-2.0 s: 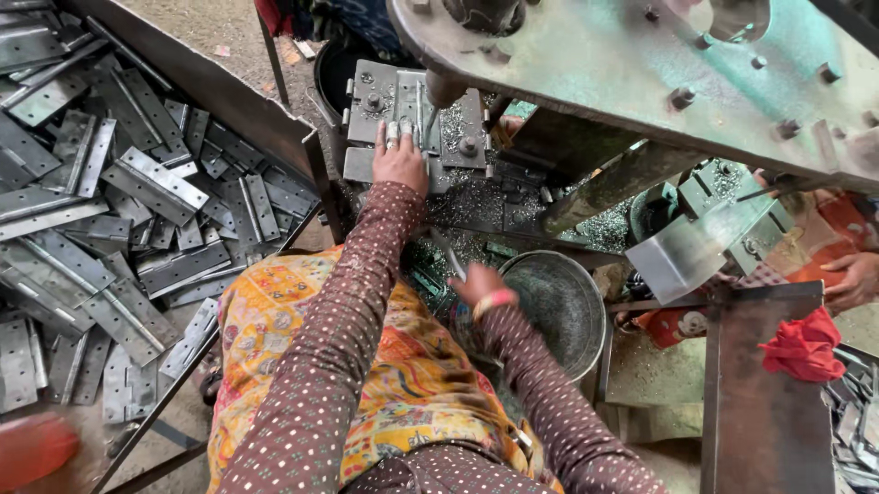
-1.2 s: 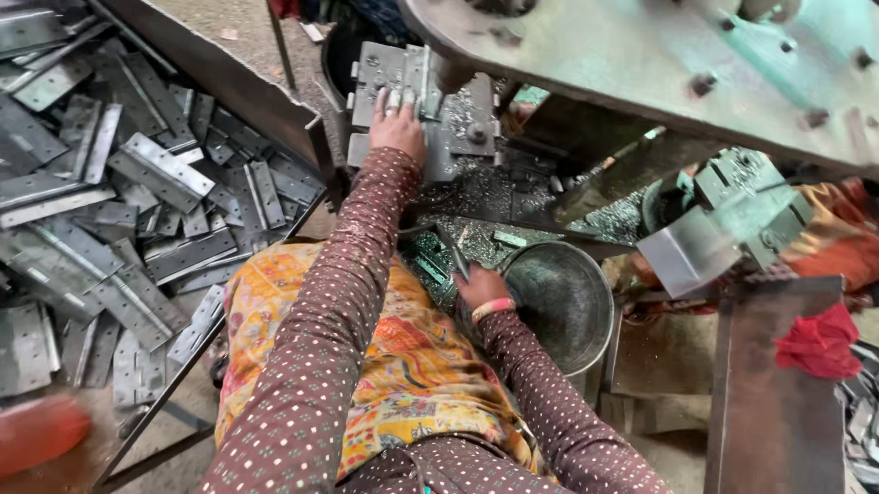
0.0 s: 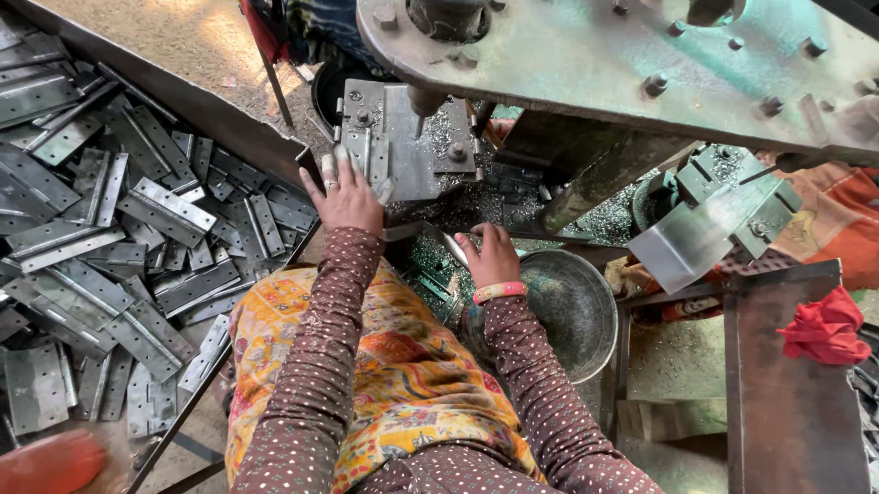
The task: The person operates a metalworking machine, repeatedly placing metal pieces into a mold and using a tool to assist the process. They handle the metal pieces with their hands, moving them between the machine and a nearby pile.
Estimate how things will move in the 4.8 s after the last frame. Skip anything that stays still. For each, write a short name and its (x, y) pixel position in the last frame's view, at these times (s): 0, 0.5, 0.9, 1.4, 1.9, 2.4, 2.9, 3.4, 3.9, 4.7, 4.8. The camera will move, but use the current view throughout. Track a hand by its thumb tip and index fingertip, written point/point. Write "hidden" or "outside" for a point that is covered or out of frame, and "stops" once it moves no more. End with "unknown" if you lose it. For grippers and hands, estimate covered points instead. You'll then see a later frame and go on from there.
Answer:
metal lever handle: (450, 246) (446, 247) (447, 259) (447, 255) (447, 264) (449, 251) (450, 248) (453, 261) (458, 242) stops
steel hinge: (365, 159) (395, 147) (402, 150) (395, 134) (400, 138) (402, 126) (402, 116) (391, 102) (403, 96) stops
steel hinge: hidden hidden hidden hidden hidden hidden hidden hidden hidden (330, 152) (389, 153)
left hand: (388, 180)/(350, 155) (401, 184)/(396, 164) (405, 187)/(393, 164) (402, 175)/(394, 162) (404, 182)/(396, 174) (405, 169)/(403, 164) (403, 172)/(399, 161) (409, 158)/(408, 159) (187, 322)/(135, 331) (355, 182)/(335, 164) (405, 185)/(383, 151)
right hand: (459, 236)/(479, 234) (442, 260)/(467, 247) (447, 288)/(462, 279) (447, 278)/(467, 277) (451, 285)/(462, 284) (452, 276)/(470, 274) (450, 272)/(472, 270) (454, 279)/(471, 280) (462, 267)/(482, 257) (450, 265)/(474, 261) (451, 263)/(472, 260)

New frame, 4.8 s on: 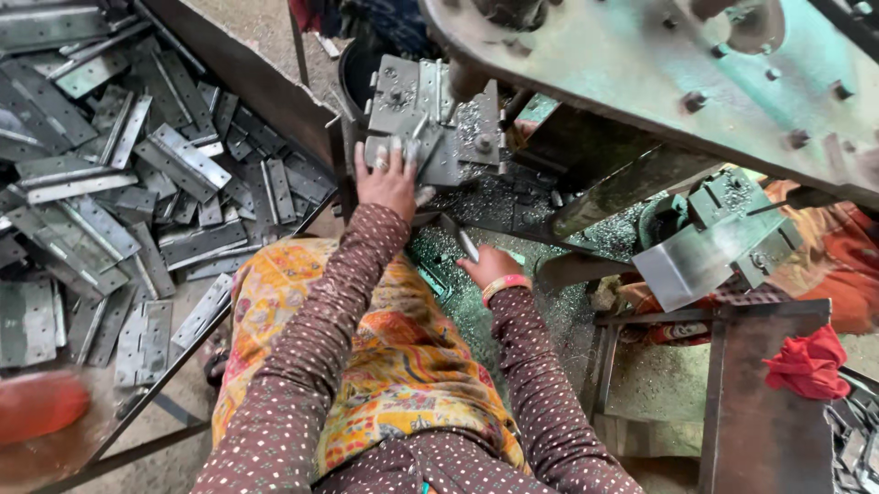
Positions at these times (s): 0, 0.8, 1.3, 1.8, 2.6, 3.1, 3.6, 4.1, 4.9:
metal lever handle: (463, 240) (461, 244) (465, 241) (457, 259) (462, 240) (458, 255) (455, 260) (473, 248) (468, 243)
steel hinge: (418, 143) (430, 152) (432, 151) (431, 149) (433, 130) (434, 119) (432, 101) (446, 183) (403, 178)
left hand: (428, 177)/(411, 140) (431, 182)/(424, 166) (428, 180)/(424, 164) (427, 178)/(423, 161) (430, 177)/(424, 173) (433, 163)/(429, 155) (429, 140)/(419, 146) (436, 202)/(436, 187) (431, 203)/(396, 168)
right hand: (458, 261)/(479, 262) (458, 266)/(478, 267) (461, 266)/(480, 269) (458, 282)/(469, 279) (459, 265)/(483, 264) (454, 284)/(472, 282) (450, 284)/(468, 283) (484, 225)/(500, 226) (479, 231)/(493, 235)

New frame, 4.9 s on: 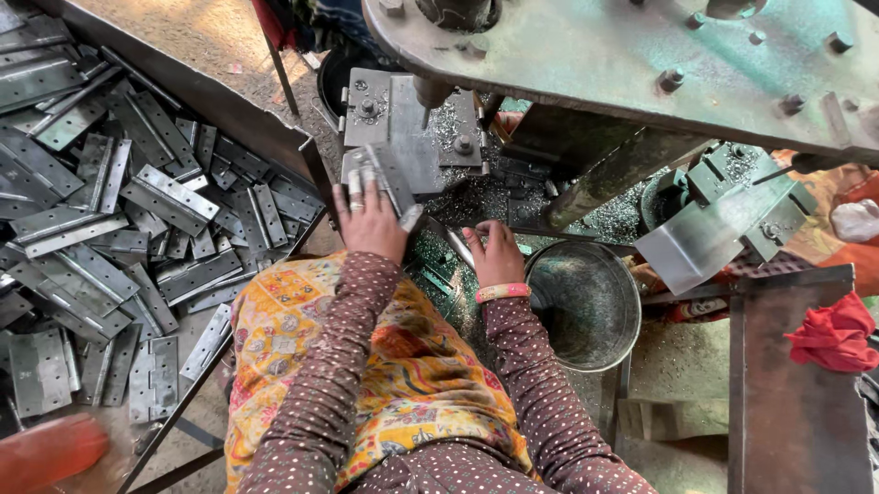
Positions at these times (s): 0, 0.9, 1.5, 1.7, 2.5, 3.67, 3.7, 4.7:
metal lever handle: (457, 244) (453, 244) (449, 248) (451, 251) (461, 266) (464, 245) (464, 246) (458, 239)
steel hinge: (385, 185) (408, 148) (408, 134) (407, 116) (418, 99) (409, 95) stops
steel hinge: (154, 379) (154, 379) (154, 379) (154, 379) (154, 379) (138, 302) (151, 296) (416, 161)
left hand: (413, 210)/(374, 177) (417, 175)/(402, 154) (409, 181)/(402, 171) (416, 161)/(409, 154) (424, 149)/(424, 151) (178, 305)/(145, 304) (185, 294)/(152, 293) (423, 190)/(413, 176)
right hand: (466, 232)/(483, 233) (456, 273)/(476, 260) (456, 281)/(474, 273) (454, 281)/(472, 273) (461, 284)/(476, 285) (466, 266)/(486, 256) (466, 265)/(485, 256) (454, 262)/(478, 256)

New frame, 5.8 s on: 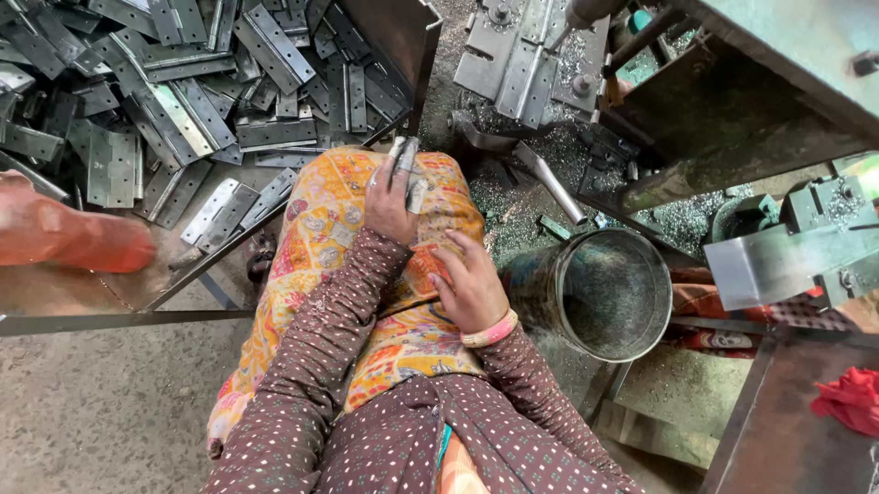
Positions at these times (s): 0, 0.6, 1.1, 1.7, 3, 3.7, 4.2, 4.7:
left hand: (420, 187)/(405, 154) (393, 177)/(376, 152) (387, 177)/(370, 156) (383, 171)/(369, 148) (397, 180)/(382, 156) (392, 183)/(378, 158) (381, 178)/(365, 156) (386, 178)/(369, 154)
right hand: (435, 277)/(436, 249) (434, 292)/(435, 266) (437, 293)/(439, 269) (444, 295)/(447, 274) stops

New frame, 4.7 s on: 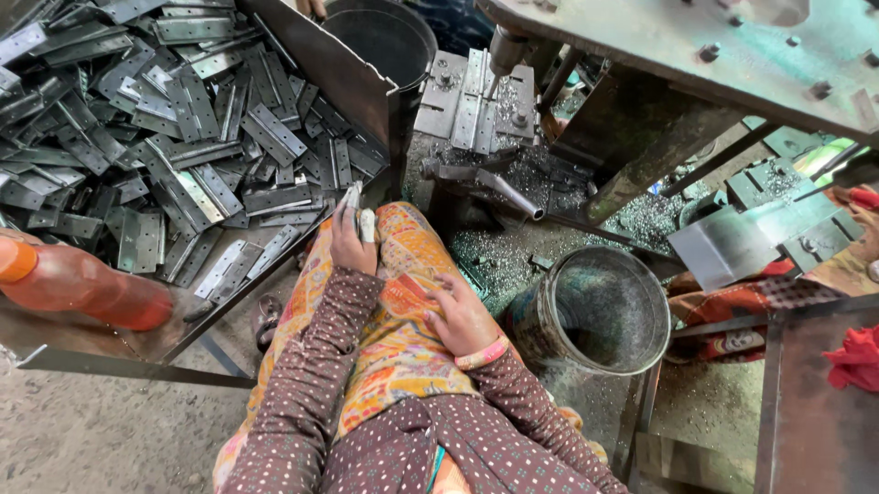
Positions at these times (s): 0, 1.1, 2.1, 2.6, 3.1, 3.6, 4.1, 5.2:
left hand: (367, 217)/(351, 200) (354, 225)/(337, 208) (357, 221)/(339, 206) (360, 219)/(345, 203) (350, 217)/(335, 201) (336, 215)/(322, 197) stops

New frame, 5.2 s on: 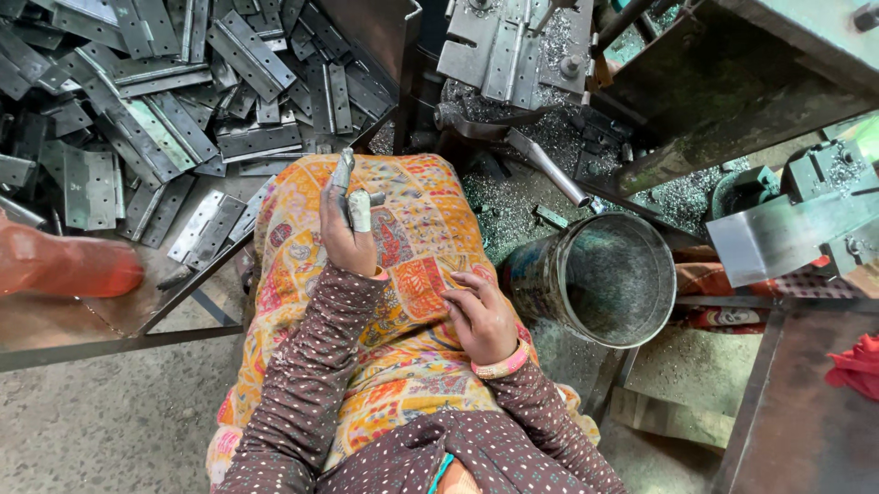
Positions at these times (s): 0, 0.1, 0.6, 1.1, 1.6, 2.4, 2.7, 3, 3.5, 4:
metal lever handle: (548, 169) (548, 169) (548, 169) (548, 169) (548, 169) (548, 169) (548, 169) (547, 165) (529, 176) (529, 183)
left hand: (355, 198)/(343, 171) (357, 196)/(342, 171) (355, 198)/(340, 179) (354, 207)/(333, 191) (255, 180)/(222, 160) (263, 169)/(225, 155) (492, 139)/(481, 96) (527, 125)/(514, 108) (479, 199)/(476, 169) (403, 149)/(389, 120)
right hand: (452, 305)/(450, 293) (452, 306)/(449, 294) (441, 301)/(441, 292) (438, 293)/(438, 289) (438, 294)/(438, 289) (457, 294)/(459, 289) (546, 210)/(557, 200) (532, 201)/(561, 183) (529, 200)/(551, 196) (528, 211)/(551, 203)

